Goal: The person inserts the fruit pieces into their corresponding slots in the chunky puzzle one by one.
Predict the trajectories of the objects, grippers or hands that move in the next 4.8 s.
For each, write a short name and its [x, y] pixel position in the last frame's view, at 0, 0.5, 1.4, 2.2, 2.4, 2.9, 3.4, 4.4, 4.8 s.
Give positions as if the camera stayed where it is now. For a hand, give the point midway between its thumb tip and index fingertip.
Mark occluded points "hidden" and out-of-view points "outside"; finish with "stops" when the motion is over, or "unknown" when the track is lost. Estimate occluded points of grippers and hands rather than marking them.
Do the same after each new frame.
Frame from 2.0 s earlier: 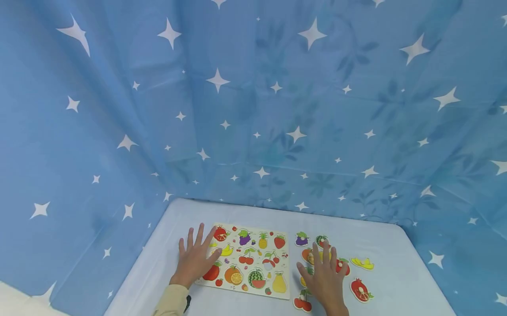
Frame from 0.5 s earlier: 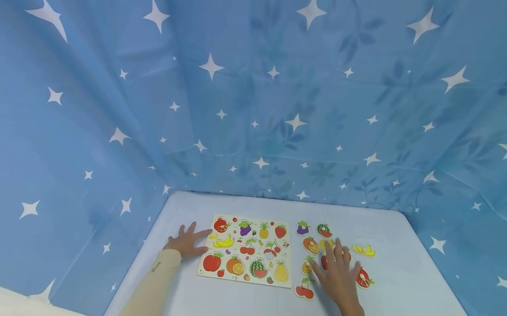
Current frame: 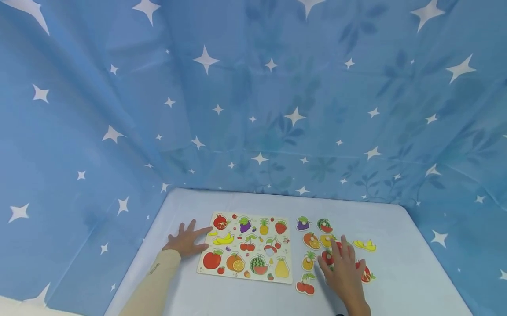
red pomegranate puzzle piece: [365, 274] [365, 274] [365, 274] [362, 272] [362, 271] [363, 270] [345, 248] [263, 215] [234, 215]
right hand: [330, 252] [345, 247] [372, 264] [365, 271] [364, 271] [369, 271] [351, 249] [265, 215] [237, 217]

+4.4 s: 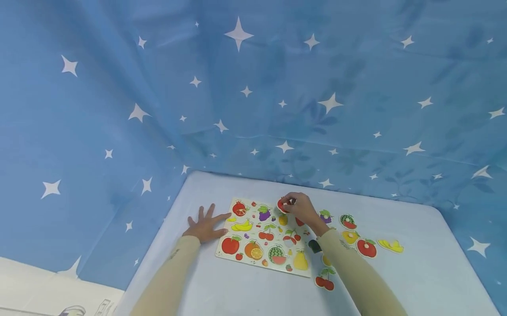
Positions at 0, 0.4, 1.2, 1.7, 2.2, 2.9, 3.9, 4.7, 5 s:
red pomegranate puzzle piece: [284, 205] [255, 203] [237, 208] stops
right hand: [286, 206] [257, 205] [239, 210] [239, 210] [247, 201] [314, 190] [330, 216] stops

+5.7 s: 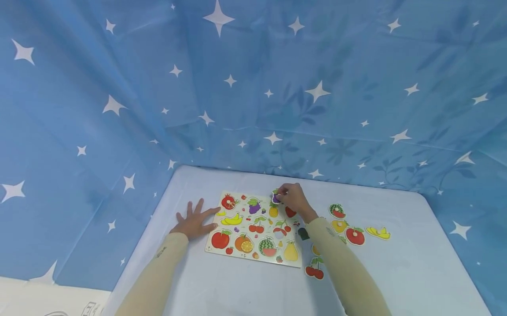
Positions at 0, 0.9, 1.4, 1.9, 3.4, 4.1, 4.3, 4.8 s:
purple grape puzzle piece: [276, 197] [252, 207] stops
right hand: [282, 197] [254, 206] [255, 207] [255, 203] [329, 221] [320, 247] stops

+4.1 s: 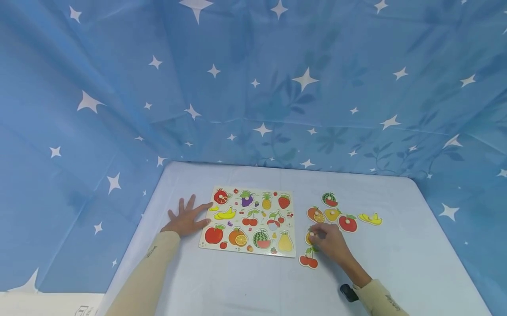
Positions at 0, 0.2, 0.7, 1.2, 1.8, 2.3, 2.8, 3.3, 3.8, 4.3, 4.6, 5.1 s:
pineapple puzzle piece: [311, 237] [311, 237] [311, 236] [309, 230] [297, 217] [281, 200] [270, 194] [265, 198] stops
right hand: [313, 236] [313, 236] [313, 236] [312, 228] [301, 214] [284, 197] [272, 192] [269, 197] [268, 201] [268, 202] [268, 202] [273, 192]

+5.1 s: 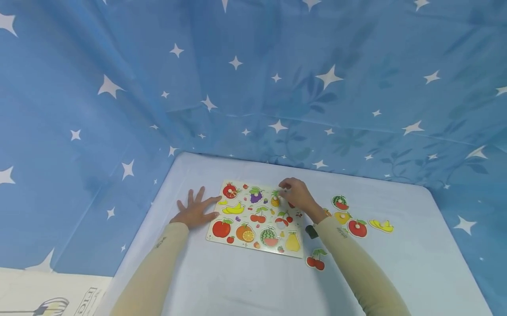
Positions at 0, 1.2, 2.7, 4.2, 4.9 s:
red strawberry puzzle piece: [342, 234] [342, 234] [340, 236] [330, 218] [310, 196]
right hand: [283, 190] [338, 190] [343, 236] [335, 217] [313, 196]

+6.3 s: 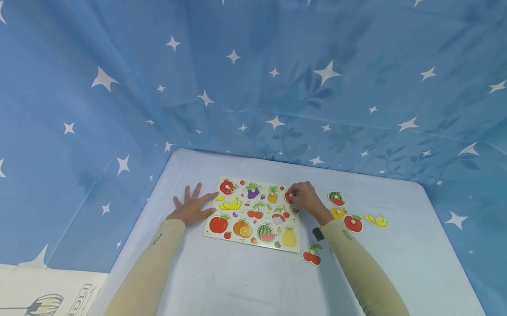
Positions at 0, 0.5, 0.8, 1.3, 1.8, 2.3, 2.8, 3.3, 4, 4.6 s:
yellow banana puzzle piece: [376, 221] [376, 221] [376, 221] [376, 221] [376, 221] [376, 221] [376, 221] [375, 220] [374, 219] [357, 205]
right hand: [293, 197] [292, 196] [292, 195] [307, 187] [341, 191] [374, 198] [385, 211] [381, 222] [381, 221] [362, 206]

